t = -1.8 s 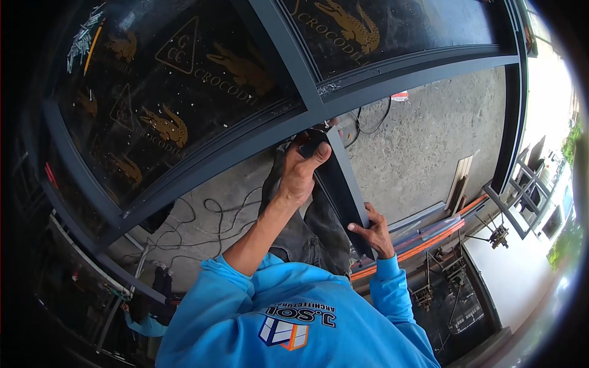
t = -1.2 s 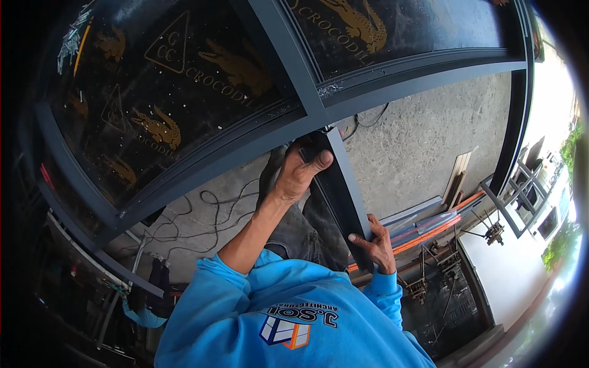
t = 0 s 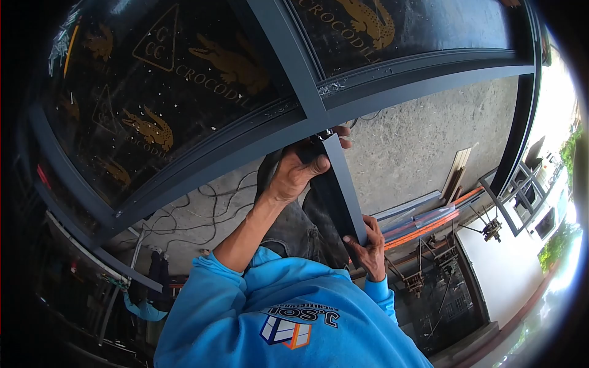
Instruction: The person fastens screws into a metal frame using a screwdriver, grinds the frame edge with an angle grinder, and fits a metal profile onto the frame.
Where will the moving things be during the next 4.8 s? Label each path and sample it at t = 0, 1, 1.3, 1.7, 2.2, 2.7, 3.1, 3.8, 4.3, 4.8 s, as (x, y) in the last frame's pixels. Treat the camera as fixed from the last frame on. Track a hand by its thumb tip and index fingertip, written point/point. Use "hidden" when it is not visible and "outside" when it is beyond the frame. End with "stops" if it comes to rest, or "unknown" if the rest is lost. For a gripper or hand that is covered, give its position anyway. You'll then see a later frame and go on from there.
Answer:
dark grey aluminium profile with orange film: (339, 198) (343, 204) (338, 201) (361, 196) (348, 184) (362, 217) (356, 198) (343, 182) (360, 202) (344, 195)
left hand: (330, 166)/(335, 125) (322, 194)/(358, 154) (321, 183)/(355, 157) (362, 186)/(377, 157) (335, 185)/(328, 149) (356, 187)/(353, 155) (304, 178)/(331, 139) (327, 210)/(317, 153) (375, 168)/(359, 147) (296, 186)/(364, 151)
right hand: (342, 240)/(353, 216) (371, 237)/(342, 226) (337, 267)/(364, 226) (389, 226)/(346, 217) (353, 240)/(371, 211) (361, 251)/(382, 215) (365, 248)/(352, 224) (347, 239)/(369, 208) (369, 245)/(407, 222) (370, 241)/(341, 225)

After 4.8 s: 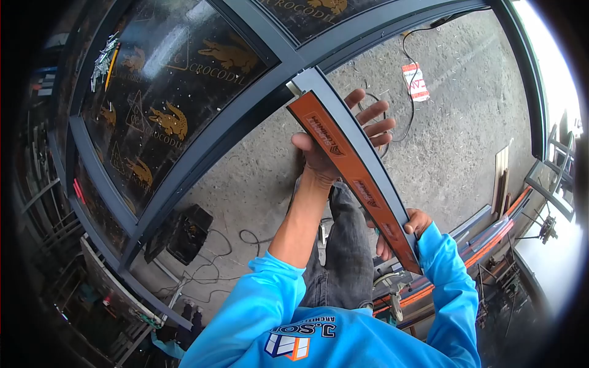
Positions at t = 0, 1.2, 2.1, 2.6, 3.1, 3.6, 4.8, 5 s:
dark grey aluminium profile with orange film: (359, 166) (354, 162) (372, 166) (356, 165) (371, 149) (356, 153) (363, 146) (363, 152)
left hand: (288, 137)/(358, 99) (338, 106)/(346, 103) (349, 112)/(345, 118) (287, 136)/(356, 95) (362, 107)/(344, 102) (300, 118)/(349, 92) (339, 86)/(356, 72) (349, 75)/(351, 81)
right hand: (410, 231)/(374, 224) (405, 206)/(416, 183) (399, 237)/(437, 188) (408, 234)/(370, 227) (380, 228)/(419, 185) (415, 227)/(372, 209) (422, 231)/(382, 224) (426, 230)/(384, 191)

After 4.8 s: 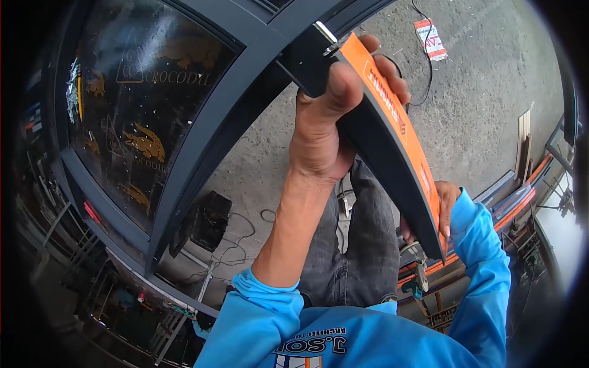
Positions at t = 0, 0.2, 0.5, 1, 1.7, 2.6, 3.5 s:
dark grey aluminium profile with orange film: (388, 143) (389, 154) (377, 146) (371, 142) (388, 166) (395, 176) hidden
left hand: (349, 83)/(372, 41) (367, 54)/(365, 56) (356, 41)/(354, 46) (299, 75)/(308, 70) (303, 64)/(311, 71) (251, 183)/(240, 155) unknown
right hand: (454, 234)/(410, 231) (461, 250)/(414, 192) (418, 249)/(451, 188) (432, 246)/(435, 180) (422, 239)/(435, 182) unknown

